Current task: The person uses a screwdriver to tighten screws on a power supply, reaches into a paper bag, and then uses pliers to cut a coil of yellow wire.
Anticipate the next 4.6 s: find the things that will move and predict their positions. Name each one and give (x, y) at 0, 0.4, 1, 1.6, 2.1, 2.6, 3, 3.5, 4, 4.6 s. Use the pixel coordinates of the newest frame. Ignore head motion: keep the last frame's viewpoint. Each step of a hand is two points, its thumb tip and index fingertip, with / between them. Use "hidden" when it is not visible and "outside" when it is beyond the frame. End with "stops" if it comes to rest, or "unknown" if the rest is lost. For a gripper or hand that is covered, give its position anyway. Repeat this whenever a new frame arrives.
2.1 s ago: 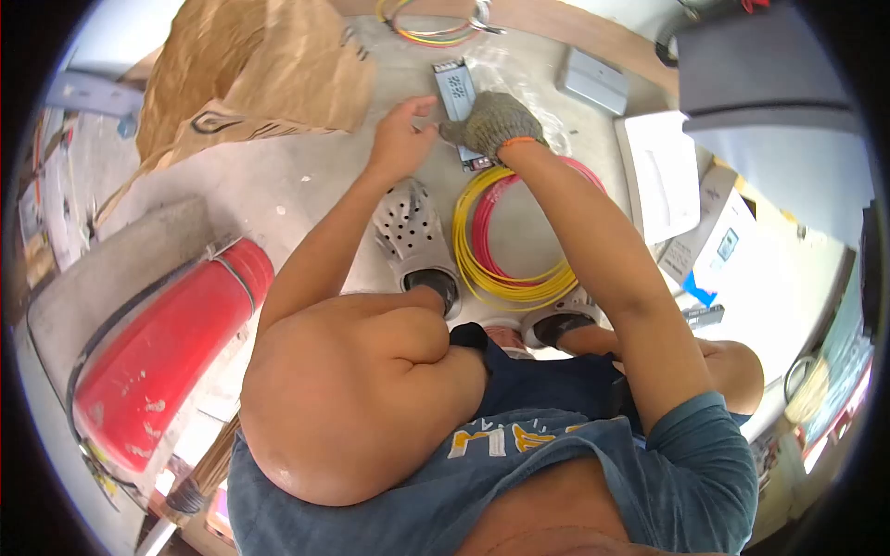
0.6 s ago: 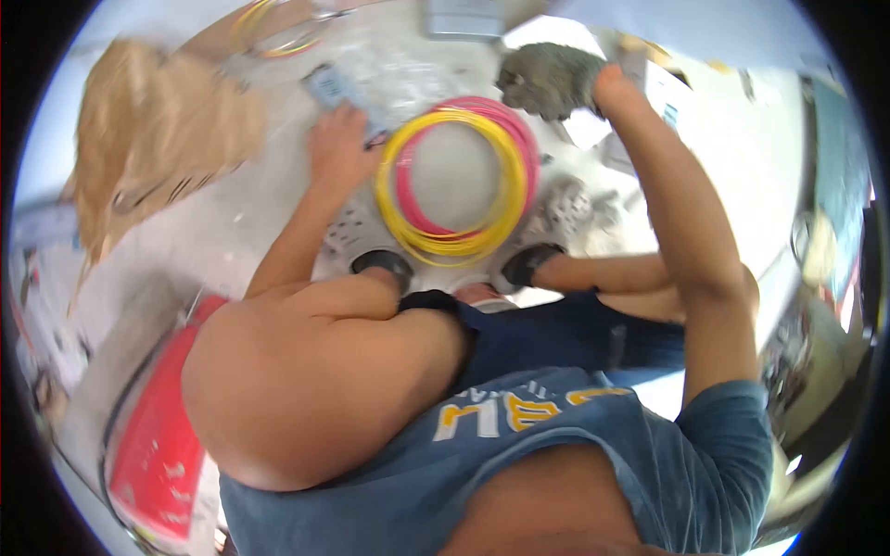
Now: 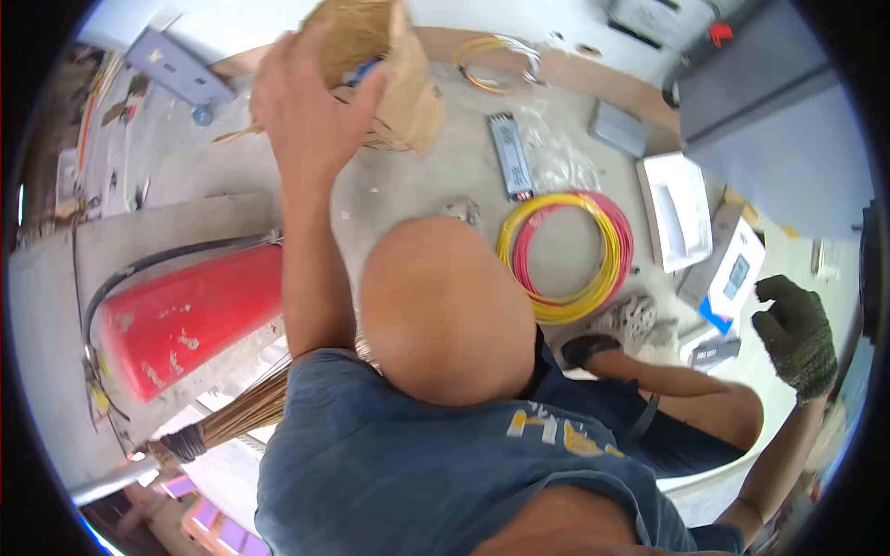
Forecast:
brown paper bag: (373, 76) (361, 86) (351, 87) (356, 74) (369, 101) stops
red-handled screwdriver: hidden hidden hidden hidden (297, 59) (687, 190) (600, 224) (606, 220) (581, 235) (563, 247)
left hand: (390, 80)/(362, 53) (393, 162)/(408, 142) (374, 116)/(378, 118) (422, 110)/(432, 101) (322, 68)/(319, 39) (528, 181)/(532, 156) (524, 184)/(526, 168) (530, 144)/(525, 143) (531, 188)/(533, 193) (525, 205)/(527, 209)
right hand: (766, 319)/(766, 296) (414, 100)/(458, 78) (429, 87)/(451, 93) (436, 92)/(452, 96) (471, 109)/(458, 73) (649, 237)/(651, 194) (610, 258)/(614, 235) (614, 256)/(617, 229) (593, 270)/(591, 237) (578, 284)/(572, 251)

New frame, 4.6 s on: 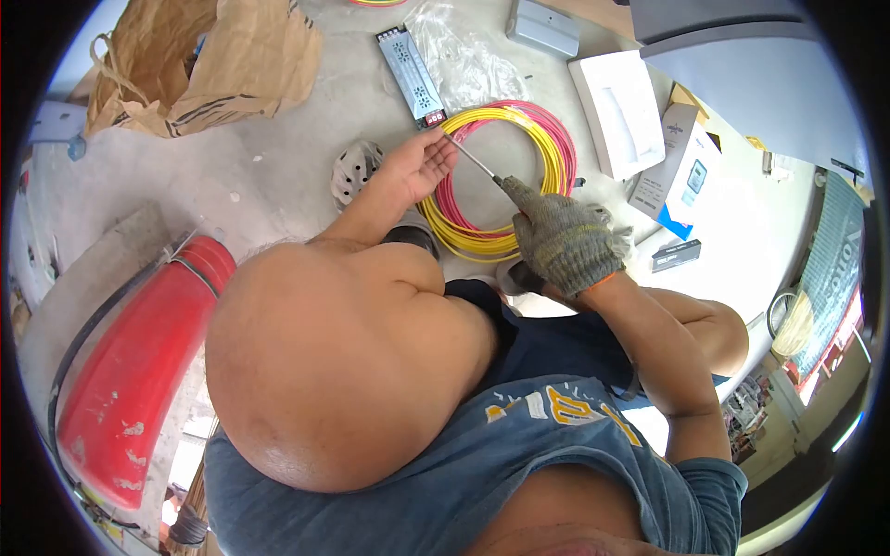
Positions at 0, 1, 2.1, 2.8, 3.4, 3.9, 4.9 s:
red-handled screwdriver: (498, 179) (479, 163) (457, 143) (462, 142) (464, 151) (477, 154) hidden
right hand: (525, 223)/(511, 182) (500, 208)/(497, 178) (483, 196)/(478, 167) (490, 182)/(480, 154) (496, 188)/(479, 159) (509, 194)/(492, 167) (538, 229)/(540, 215)

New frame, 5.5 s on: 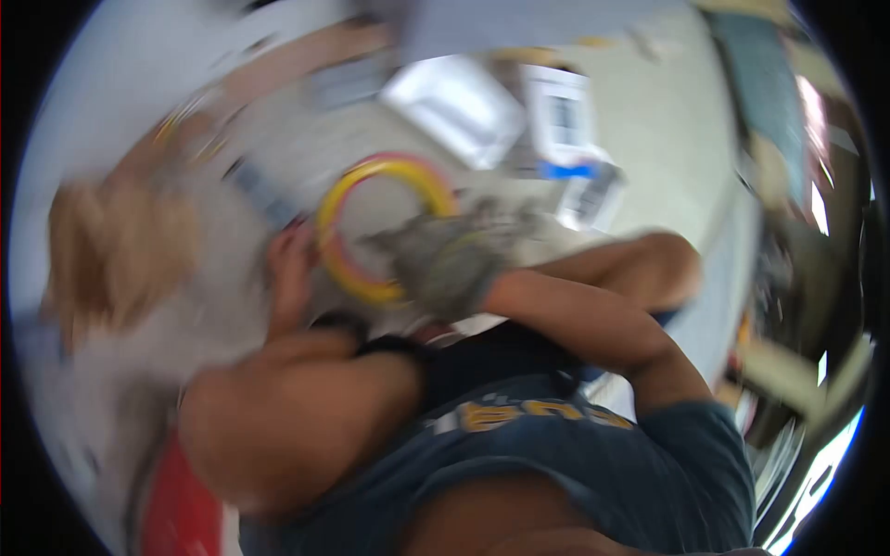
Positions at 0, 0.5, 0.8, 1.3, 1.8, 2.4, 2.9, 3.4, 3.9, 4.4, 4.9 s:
red-handled screwdriver: hidden (339, 257) (338, 258) (338, 258) (339, 258) (337, 250) (332, 259) (318, 262) (318, 262) (320, 263) (314, 258)
right hand: (394, 274)/(378, 246) (377, 274)/(359, 253) (378, 278)/(359, 258) (385, 311)/(363, 261) (394, 314)/(365, 261) (396, 292)/(361, 250) (375, 287)/(348, 263) (352, 293)/(341, 275) stops

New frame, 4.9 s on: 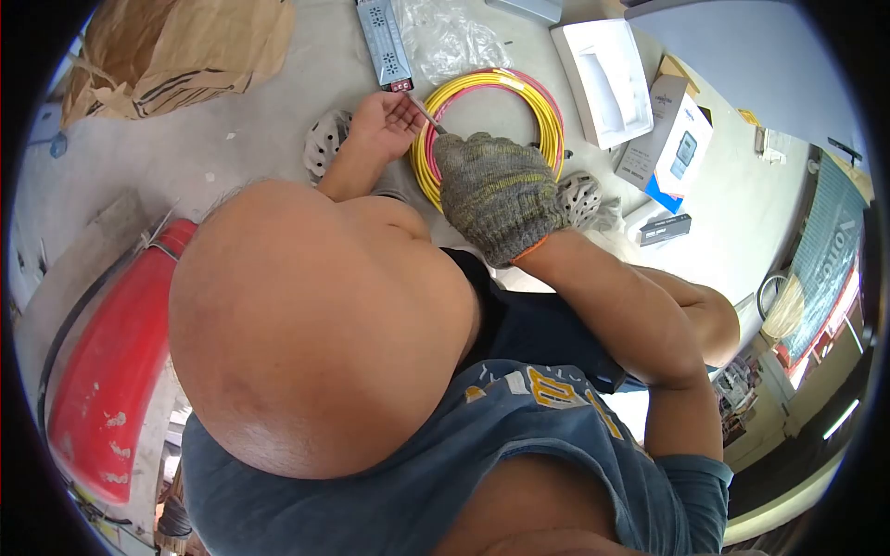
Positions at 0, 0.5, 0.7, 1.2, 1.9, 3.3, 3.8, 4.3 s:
red-handled screwdriver: (439, 129) (433, 124) (434, 124) (427, 126) (419, 120) hidden (385, 70) (415, 66)
left hand: (397, 93)/(402, 93) (392, 93)/(398, 90) (394, 95)/(401, 92) (383, 92)/(400, 91) (386, 85)/(399, 83) (308, 46)/(314, 40) (146, 127)/(140, 122) (372, 122)/(378, 110)
right hand: (462, 185)/(460, 163) (463, 190)/(453, 161) (461, 194)/(451, 164) (441, 184)/(440, 166) (427, 177)/(428, 163) (368, 66)/(377, 49) (421, 59)/(403, 42) (453, 74)/(448, 65)

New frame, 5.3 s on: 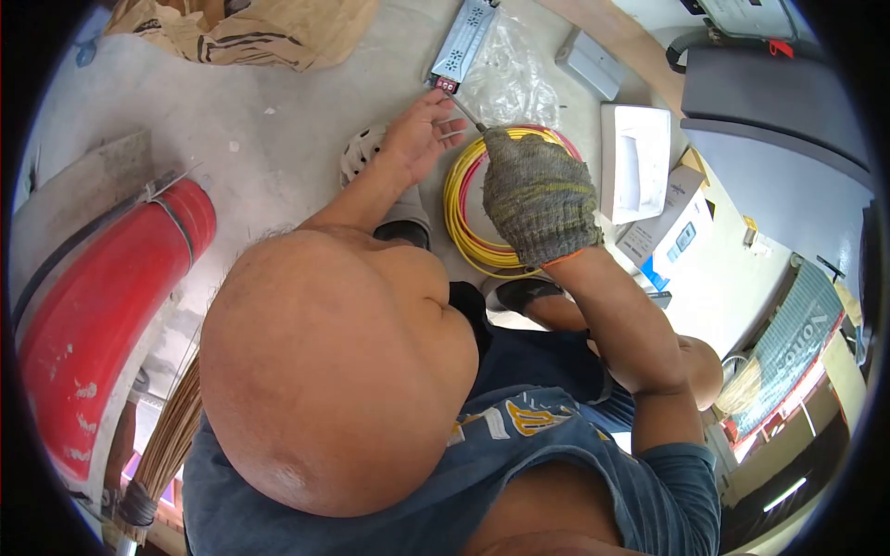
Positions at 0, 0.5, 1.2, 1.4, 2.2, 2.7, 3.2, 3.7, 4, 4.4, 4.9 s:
red-handled screwdriver: (480, 126) (475, 129) (473, 127) (473, 127) (475, 121) (481, 90) (471, 57) (459, 67) (483, 58) (477, 91) (471, 133)
left hand: (446, 108)/(446, 92) (449, 110)/(448, 91) (454, 112)/(452, 92) (454, 112)/(452, 91) (455, 110)/(446, 92) (461, 117)/(445, 91) (462, 119)/(445, 91) (451, 116)/(444, 96) (430, 102)/(429, 76) (450, 39)/(459, 28) (490, 62)/(493, 59)
right hand: (494, 202)/(493, 158) (483, 210)/(482, 164) (482, 209)/(479, 160) (481, 202)/(478, 152) (485, 198)/(486, 153) (516, 127)/(502, 92) (505, 34)/(505, 30) (471, 70)/(466, 34) (477, 82)/(468, 38) (474, 132)/(477, 77) (461, 183)/(448, 123)

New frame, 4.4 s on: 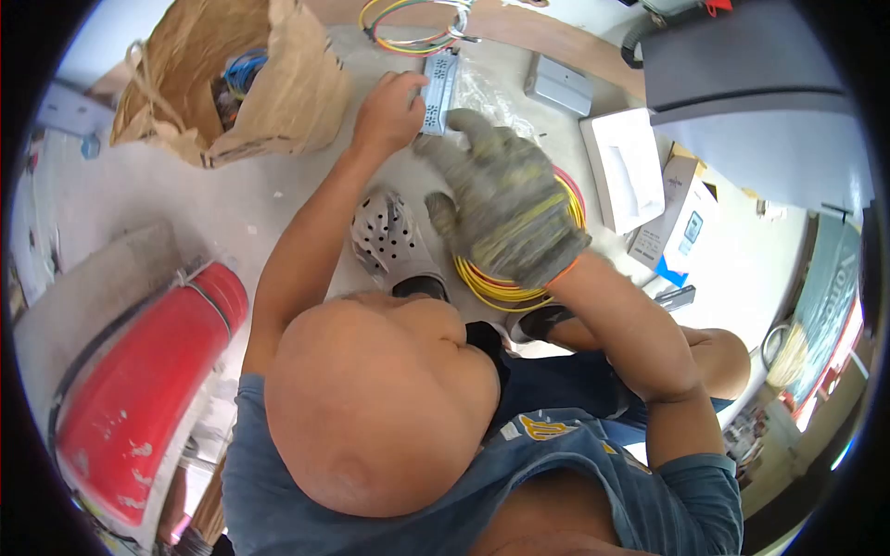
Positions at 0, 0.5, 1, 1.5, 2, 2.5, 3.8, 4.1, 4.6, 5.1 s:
red-handled screwdriver: (443, 155) (446, 194) (447, 143) (469, 129) (471, 142) (458, 150) (500, 191) (482, 180) (473, 172) (462, 187)
left hand: (420, 102)/(425, 88) (463, 112)/(465, 108) (467, 102)/(461, 90) (407, 144)/(403, 139) (414, 157)/(410, 147) (426, 161)/(423, 155) (444, 163)/(441, 154) (434, 153)/(434, 144) (432, 148)/(425, 142) (434, 146)/(422, 138)
right hand: (448, 193)/(437, 145) (448, 240)/(424, 190) (480, 164)/(460, 135) (479, 139)/(482, 104) (476, 162)/(476, 118) (462, 174)/(458, 130) (507, 217)/(518, 181) (479, 208)/(490, 167) (471, 197)/(481, 158) (458, 216)/(467, 174)

